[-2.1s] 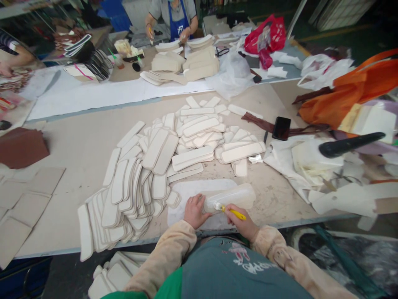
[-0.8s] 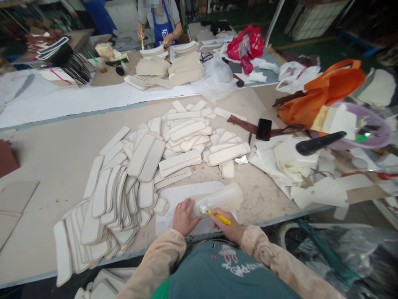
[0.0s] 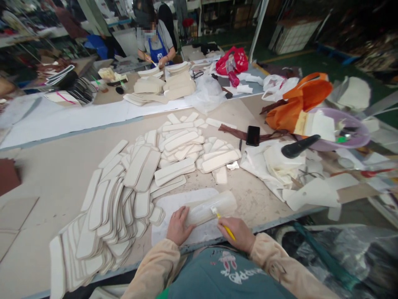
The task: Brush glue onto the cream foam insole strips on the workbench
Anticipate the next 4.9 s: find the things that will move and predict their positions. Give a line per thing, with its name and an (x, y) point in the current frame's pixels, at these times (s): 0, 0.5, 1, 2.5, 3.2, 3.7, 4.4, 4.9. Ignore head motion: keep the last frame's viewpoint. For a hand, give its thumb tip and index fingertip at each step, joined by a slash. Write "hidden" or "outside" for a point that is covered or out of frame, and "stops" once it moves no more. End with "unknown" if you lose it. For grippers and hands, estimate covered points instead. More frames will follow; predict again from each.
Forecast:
yellow-handled glue brush: (224, 224) (221, 221) (244, 221) (237, 197) (234, 199) (254, 221) (238, 207) (236, 206)
cream foam insole strip: (175, 169) (175, 169) (175, 169) (179, 176) (195, 219) (218, 233) (209, 212) (209, 212)
left hand: (193, 225)/(189, 208) (192, 226)/(189, 208) (187, 227)/(186, 209) (167, 187)/(169, 187) (184, 225)/(187, 224) (203, 244)/(202, 237) (186, 215)/(182, 212) (186, 215)/(183, 211)
right hand: (221, 226)/(220, 227) (218, 222)/(218, 224) (240, 226)/(238, 219) (232, 205)/(232, 198) (229, 215)/(230, 203) (244, 223)/(249, 220) (232, 209)/(235, 210) (231, 207)/(234, 209)

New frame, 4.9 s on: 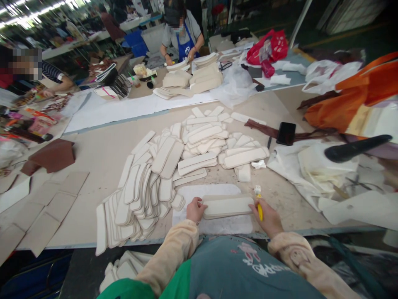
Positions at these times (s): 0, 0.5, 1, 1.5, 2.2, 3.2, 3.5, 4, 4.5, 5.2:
yellow-handled glue brush: (259, 205) (259, 204) (257, 203) (260, 204) (259, 205) (265, 182) (263, 178) (260, 180) (267, 194) (270, 198)
cream foam insole strip: (228, 207) (228, 207) (227, 206) (227, 206) (227, 207) (239, 186) (233, 180) (209, 163) (208, 167) (218, 177)
left hand: (205, 206)/(202, 201) (205, 207)/(201, 203) (205, 209)/(201, 209) (204, 208)/(201, 209) (204, 207)/(201, 208) (230, 147)/(223, 142) (223, 144)/(229, 143) (184, 129)/(196, 127) (179, 133)/(189, 128) (224, 169)/(220, 156)
right hand: (254, 206)/(257, 208) (253, 205)/(255, 207) (251, 205)/(254, 206) (254, 204)/(256, 205) (256, 206)/(254, 206) (246, 183)/(258, 182) (240, 177)/(255, 175) (243, 183)/(254, 182) (247, 195)/(259, 191) (248, 197)/(263, 193)

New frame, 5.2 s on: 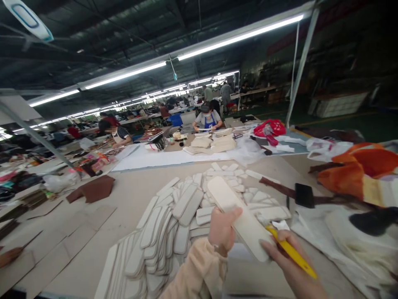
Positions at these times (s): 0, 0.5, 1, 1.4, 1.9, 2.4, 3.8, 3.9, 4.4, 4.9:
yellow-handled glue brush: (287, 248) (288, 257) (283, 258) (258, 242) (248, 236) (307, 278) outside outside outside outside
cream foam insole strip: (240, 218) (240, 231) (233, 232) (222, 237) (221, 224) (221, 184) (220, 188) stops
beige rounded backing strip: (254, 281) (254, 281) (254, 281) (254, 281) (254, 281) (254, 281) (254, 281) (258, 275) (242, 241) (247, 265)
left hand: (244, 210)/(240, 202) (228, 209)/(226, 206) (203, 200)/(198, 206) (209, 229)/(209, 228) (210, 210)/(211, 210) (222, 179)/(221, 175) (233, 284)/(233, 268) (231, 278)/(232, 270) (230, 243)/(231, 246) (229, 256)/(229, 263)
right hand: (267, 244)/(281, 244) (268, 256)/(281, 255) (264, 257)/(277, 256) (245, 244)/(255, 242) (240, 238)/(244, 237) (294, 279)/(299, 276) outside outside outside outside

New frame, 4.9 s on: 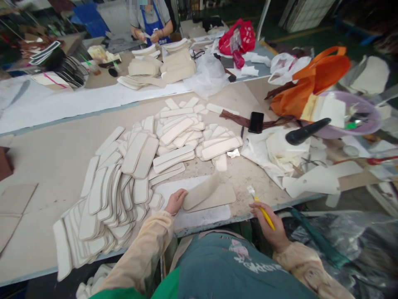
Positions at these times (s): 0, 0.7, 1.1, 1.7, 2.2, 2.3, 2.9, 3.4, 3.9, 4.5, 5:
yellow-handled glue brush: (262, 209) (248, 195) (256, 205) (239, 193) (234, 201) (229, 202) (215, 208) (210, 204) (199, 201) (227, 195) (210, 202)
beige rounded backing strip: (203, 192) (212, 202) (208, 197) stops
left hand: (187, 192)/(187, 196) (192, 193)/(192, 199) (188, 194)/(187, 200) (196, 212)/(189, 190) (196, 214)/(188, 190) (195, 213)/(189, 190) (192, 211)/(186, 191) stops
right hand: (257, 212)/(255, 205) (242, 201)/(243, 195) (248, 210)/(250, 204) (234, 200)/(234, 193) (231, 207)/(225, 198) (227, 207)/(221, 200) (213, 211)/(205, 207) (207, 205)/(204, 205) (195, 202)/(196, 203) (224, 195)/(225, 195) (208, 203)/(208, 203)

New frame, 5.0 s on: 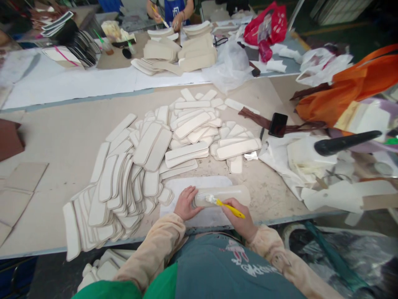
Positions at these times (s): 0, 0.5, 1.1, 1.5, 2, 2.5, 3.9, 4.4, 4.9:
yellow-handled glue brush: (226, 207) (242, 206) (234, 210) (222, 208) (246, 212) (242, 206) hidden (262, 217) (260, 221)
left hand: (202, 208)/(198, 191) (201, 207)/(199, 191) (202, 208)/(199, 190) (202, 208)/(199, 191) (201, 208)/(199, 191) (202, 209)/(199, 191) (185, 165)/(184, 157) (179, 156)/(180, 152) (178, 153)/(180, 153)
right hand: (225, 207)/(223, 207) (239, 207)/(238, 207) (234, 209)/(232, 206) (220, 210)/(216, 208) (243, 213)/(241, 207) (240, 206)/(237, 201) unknown

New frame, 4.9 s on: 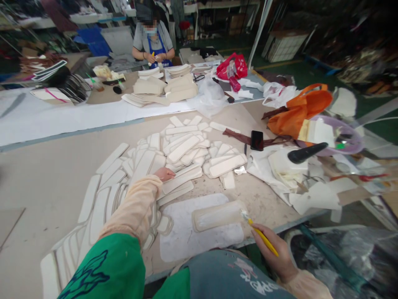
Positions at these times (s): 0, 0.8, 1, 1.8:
yellow-handled glue brush: (261, 234) (282, 222) (274, 224) (253, 210)
cream foam insole strip: (182, 173) (226, 204) (242, 248) (225, 218)
left hand: (174, 177)/(175, 177) (204, 212)/(204, 216) (225, 245)/(226, 251) (197, 221)/(193, 217)
right hand: (256, 236)/(254, 227) (275, 224)/(272, 215) (269, 226)/(268, 220) (246, 212)/(248, 211)

